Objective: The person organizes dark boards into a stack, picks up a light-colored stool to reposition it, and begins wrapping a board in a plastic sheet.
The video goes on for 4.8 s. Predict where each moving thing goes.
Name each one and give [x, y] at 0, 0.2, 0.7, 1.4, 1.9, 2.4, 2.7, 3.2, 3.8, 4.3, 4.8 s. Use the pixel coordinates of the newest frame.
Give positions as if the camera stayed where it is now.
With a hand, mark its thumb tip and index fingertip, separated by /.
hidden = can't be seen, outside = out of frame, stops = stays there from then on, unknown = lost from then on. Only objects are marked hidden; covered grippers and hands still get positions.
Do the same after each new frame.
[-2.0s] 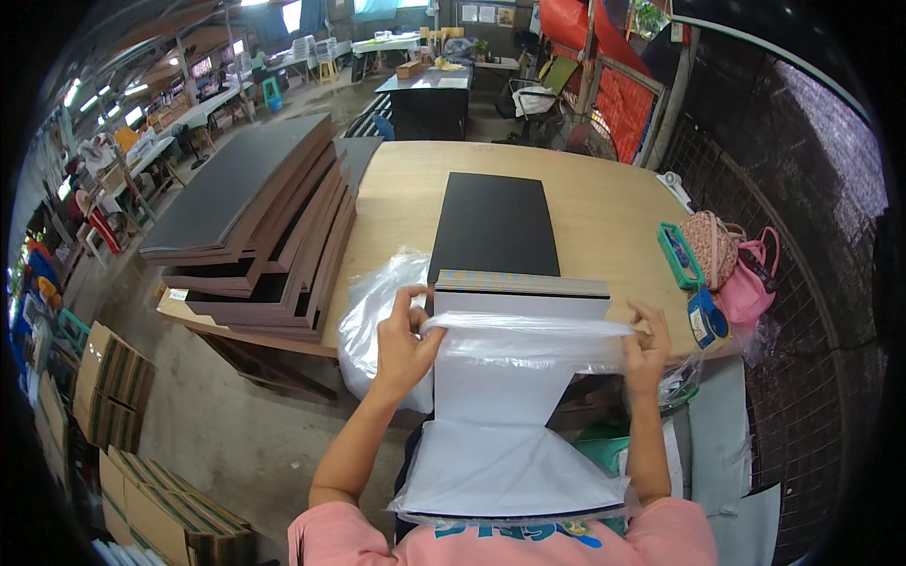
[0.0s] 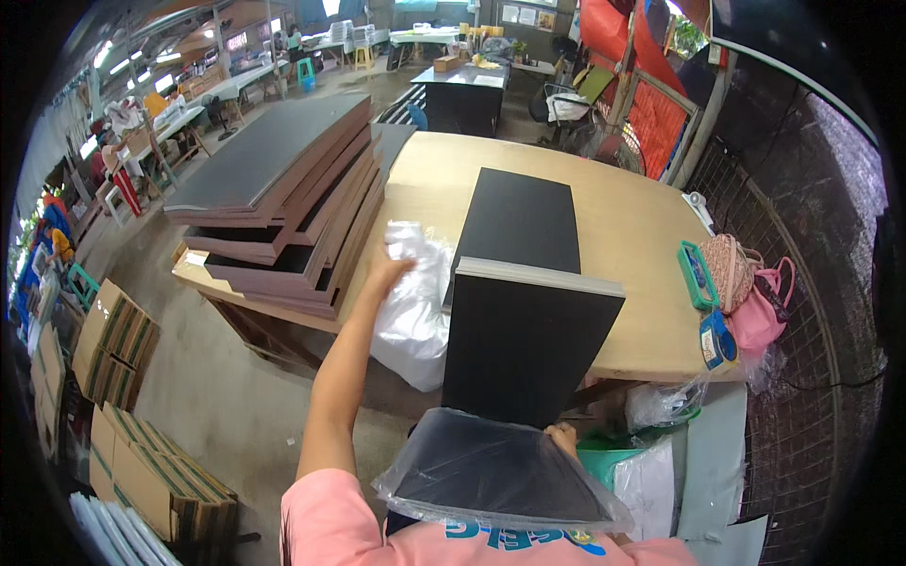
clear plastic bag: [498, 470] [498, 471] [497, 511] stops
clear plastic bag: hidden hidden [398, 301] [410, 285] [378, 333] [500, 404] [505, 414] [551, 328] [508, 453] [504, 457] [506, 434]
black and white board: [498, 470] [498, 470] [499, 507] stops
black and white board: [521, 347] [521, 347] [521, 347] [521, 347] [521, 347] [521, 347] [521, 347] [531, 363] [508, 453] [504, 457] [506, 434]
left hand: [411, 257]/[393, 238] [375, 250]/[378, 229] [379, 247]/[367, 226] [401, 228]/[392, 219] [340, 320]/[351, 329] [412, 428]/[442, 417] [376, 324]/[397, 367] [450, 324]/[466, 297] [430, 409]/[439, 411] [378, 309]/[381, 314] [393, 227]/[389, 232]
right hand: [548, 431]/[550, 431] [564, 426]/[571, 426] [583, 329]/[597, 308] [422, 219]/[423, 213] [398, 323]/[405, 342] [636, 432]/[620, 442] [635, 446]/[606, 472] [638, 328]/[635, 313] [583, 451]/[580, 449] [556, 439]/[556, 435] [606, 357]/[613, 349]

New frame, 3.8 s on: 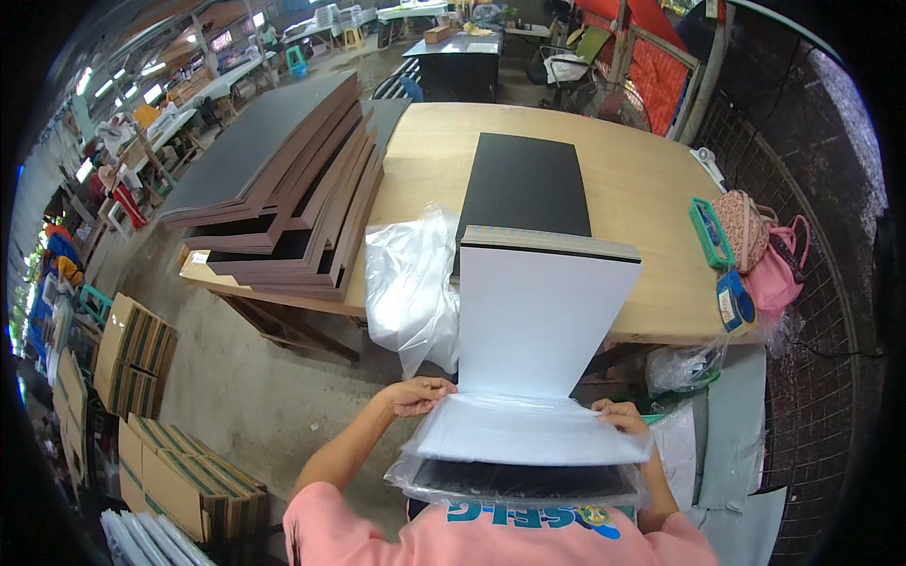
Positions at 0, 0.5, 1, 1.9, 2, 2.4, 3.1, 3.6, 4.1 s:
clear plastic bag: hidden [419, 288] [418, 281] [415, 284] [411, 284] [411, 267] [386, 318] [504, 400] [544, 334]
black and white board: [535, 320] [535, 320] [535, 320] [535, 320] [535, 320] [535, 320] [535, 320] [535, 320] [529, 348]
left hand: [444, 388]/[453, 389] [380, 290]/[384, 295] [389, 205]/[386, 210] [405, 200]/[394, 184] [403, 201]/[393, 181] [399, 199]/[384, 179] [325, 315]/[348, 309] [347, 359]/[389, 337] [463, 311]/[467, 307]
right hand: [601, 422]/[598, 420] [573, 409]/[574, 405] [620, 324]/[626, 315] [424, 177]/[423, 175] [418, 179]/[416, 177] [417, 191]/[420, 184] [561, 347]/[534, 357] [648, 410]/[628, 413] [650, 313]/[647, 310]

